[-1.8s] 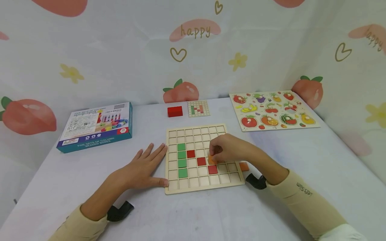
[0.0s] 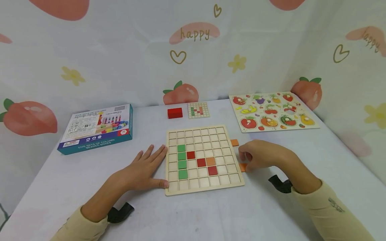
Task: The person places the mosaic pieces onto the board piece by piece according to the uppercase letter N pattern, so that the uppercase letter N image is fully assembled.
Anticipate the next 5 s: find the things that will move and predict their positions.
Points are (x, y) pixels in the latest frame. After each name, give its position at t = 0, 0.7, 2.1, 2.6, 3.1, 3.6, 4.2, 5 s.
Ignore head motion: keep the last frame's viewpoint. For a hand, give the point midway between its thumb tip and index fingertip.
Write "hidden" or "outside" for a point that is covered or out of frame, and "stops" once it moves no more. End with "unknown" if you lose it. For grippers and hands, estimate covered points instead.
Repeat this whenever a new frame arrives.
orange square mosaic tile: (243, 167) (243, 167) (209, 154) stops
right hand: (244, 168) (244, 169) (209, 153) (209, 156) (214, 154) (231, 138) (233, 147) (235, 143)

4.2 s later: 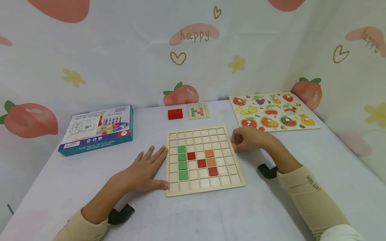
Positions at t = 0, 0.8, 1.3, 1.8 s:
orange square mosaic tile: (235, 145) (235, 145) (229, 142) (214, 144)
right hand: (234, 147) (235, 144) (229, 140) (214, 143)

